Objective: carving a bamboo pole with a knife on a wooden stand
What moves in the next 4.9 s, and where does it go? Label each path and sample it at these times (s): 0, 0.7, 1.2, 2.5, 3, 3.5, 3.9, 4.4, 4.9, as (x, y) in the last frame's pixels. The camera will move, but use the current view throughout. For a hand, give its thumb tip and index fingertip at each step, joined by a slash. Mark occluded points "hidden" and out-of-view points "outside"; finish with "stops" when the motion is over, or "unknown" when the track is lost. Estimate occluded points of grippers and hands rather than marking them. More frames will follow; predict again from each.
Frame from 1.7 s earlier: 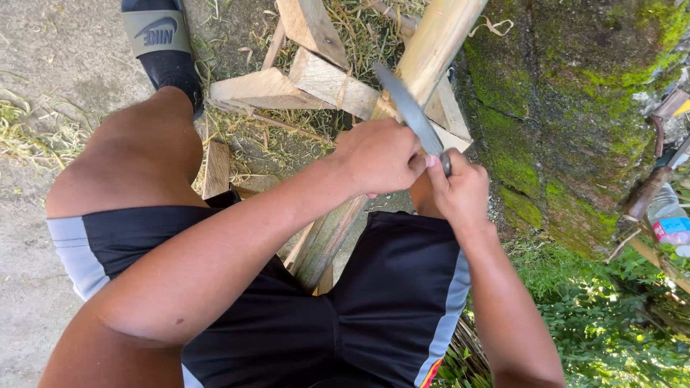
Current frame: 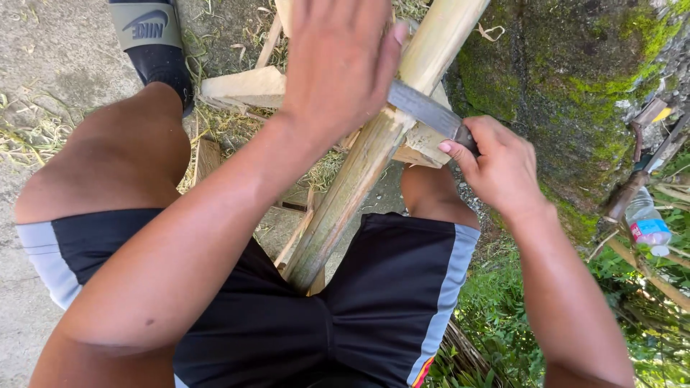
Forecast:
steel knife with dark handle: (429, 112) (430, 121) (418, 128) (412, 132) (402, 123) (532, 68) (515, 117) (429, 136) (450, 172)
bamboo pole: (388, 127) (388, 127) (388, 127) (388, 127) (388, 127) (388, 127) (410, 100) (392, 129) (392, 129)
right hand: (444, 144)/(467, 128) (437, 143)/(491, 139) (415, 150)/(460, 158) (402, 153)/(442, 167) (408, 154)/(442, 172) (498, 112)/(490, 142) (516, 157)/(472, 179) (437, 167)/(455, 182) (455, 199)/(476, 217)

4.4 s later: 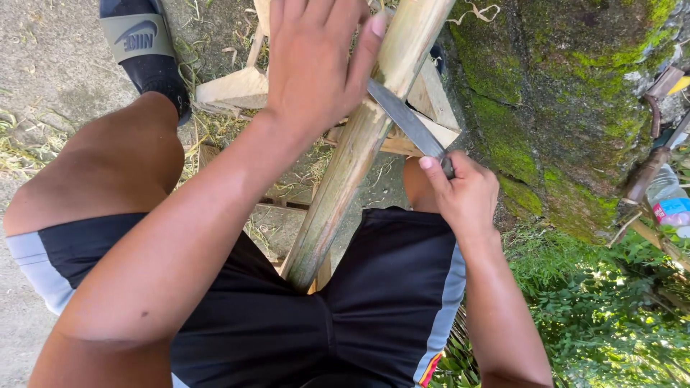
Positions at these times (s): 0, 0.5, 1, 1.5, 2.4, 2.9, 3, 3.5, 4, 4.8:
steel knife with dark handle: (412, 126) (441, 162) (443, 171) (448, 212) (411, 197) (416, 195) (414, 187) (429, 202) (402, 185) (428, 207)
bamboo pole: (370, 121) (370, 121) (370, 108) (370, 106) (374, 103) (375, 102) (374, 102) (373, 106) (372, 99) (368, 111)
left hand: (381, 39)/(363, 43) (388, 75)/(371, 88) (414, 123)/(410, 147) (412, 122)/(413, 147) (403, 126)/(399, 143) (402, 129)/(401, 139) (404, 121)/(400, 139) (406, 130)/(397, 144) (403, 118)/(395, 132) (401, 137)/(390, 149)
right hand: (426, 157)/(447, 171) (447, 189)/(471, 206) (448, 207)/(475, 223) (460, 243)/(440, 256) (414, 232)/(398, 237) (421, 227)/(404, 233) (418, 222)/(400, 226) (433, 234)/(417, 240) (395, 221)/(381, 224) (436, 244)/(416, 240)

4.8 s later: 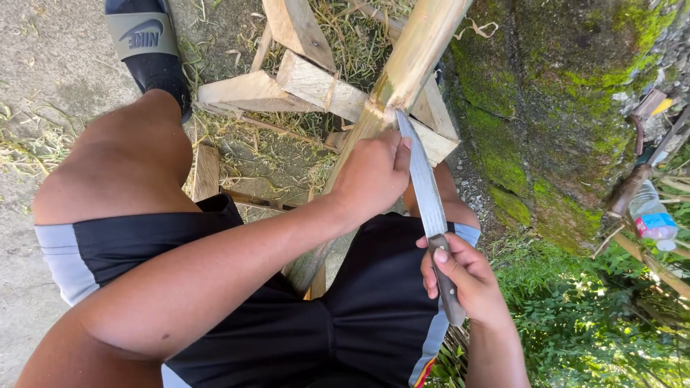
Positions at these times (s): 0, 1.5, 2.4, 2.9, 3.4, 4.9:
steel knife with dark handle: (431, 213) (477, 166) (470, 147) (481, 160) (496, 137) (488, 104)
bamboo pole: (377, 116) (360, 117) stops
left hand: (410, 143)/(398, 155) (419, 122)/(431, 140) (419, 116)/(433, 139) (431, 130)/(438, 150) (430, 120)/(445, 136) (421, 105)/(440, 123)
right hand: (439, 250)/(418, 245) (511, 200)/(508, 180) (507, 175)/(496, 158) (524, 194)/(516, 177) (547, 165)/(545, 145) (533, 113)/(526, 98)

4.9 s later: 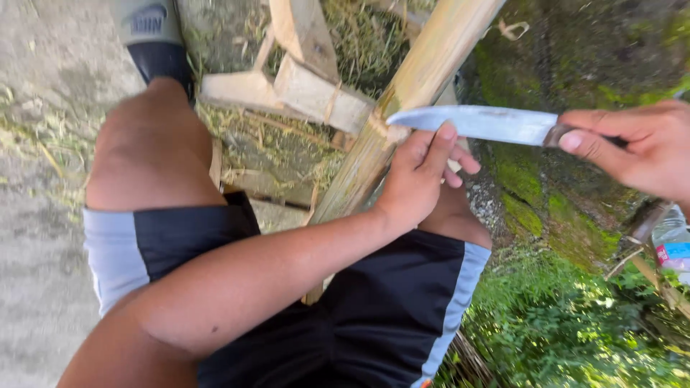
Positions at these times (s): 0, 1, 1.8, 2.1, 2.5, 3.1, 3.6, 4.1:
steel knife with dark handle: (520, 126) (535, 125) (530, 132) (542, 131) (557, 111) (552, 113) (551, 121) (561, 111)
right hand: (566, 138)/(559, 120) (585, 134)/(576, 120) (580, 147)/(572, 132) (596, 146)/(588, 142) (609, 129)/(606, 121) (604, 131)/(604, 107) (605, 138)/(596, 120) (623, 124)/(618, 117)

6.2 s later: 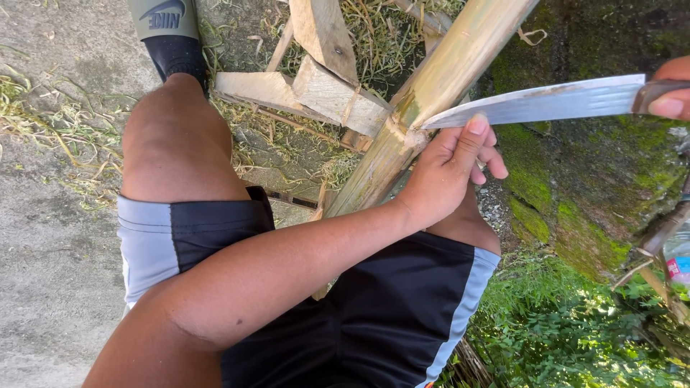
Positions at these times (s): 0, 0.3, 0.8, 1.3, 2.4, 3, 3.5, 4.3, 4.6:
steel knife with dark handle: (582, 99) (569, 104) (565, 123) (429, 201) (439, 79) (412, 81) (443, 52) (447, 14) (430, 65)
bamboo pole: (401, 138) (401, 138) (401, 138) (408, 127) (464, 96) stops
left hand: (480, 121)/(493, 149) (472, 123)/(489, 148) (495, 175)/(485, 162) (425, 85)/(415, 75) (405, 82)/(419, 29) (462, 4)/outside outside outside outside
right hand: (651, 111)/(649, 111) (629, 115)/(631, 115) (540, 208)/(535, 213) (422, 250)/(405, 252) (444, 133)/(451, 148) (422, 114)/(448, 123) (424, 74)/(454, 96) (431, 50)/(456, 83) (417, 96)/(442, 116)

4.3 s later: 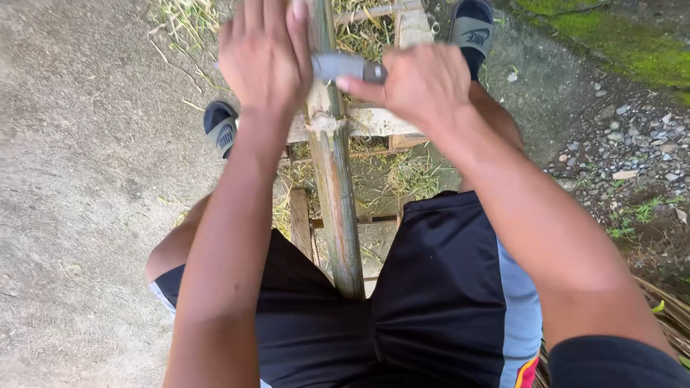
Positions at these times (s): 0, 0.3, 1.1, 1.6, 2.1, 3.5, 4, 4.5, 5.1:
steel knife with dark handle: (340, 67) (345, 113) (348, 95) (358, 82) (359, 90) (368, 95) (366, 78) (372, 110) (366, 36)
left hand: (292, 7)/(285, 0) (299, 66)/(284, 34) (309, 40)/(283, 6) (320, 28)/(288, 5) (324, 39)/(302, 23) (327, 41)/(308, 13) (324, 28)/(312, 14) (333, 63)/(318, 40) outside
right hand: (347, 97)/(407, 92) (351, 140)/(406, 129) (353, 114)/(409, 98) (365, 112)/(409, 86) (377, 115)/(401, 89) (363, 122)/(412, 104) (361, 107)/(414, 96) (365, 134)/(415, 118) (356, 63)/(415, 58)

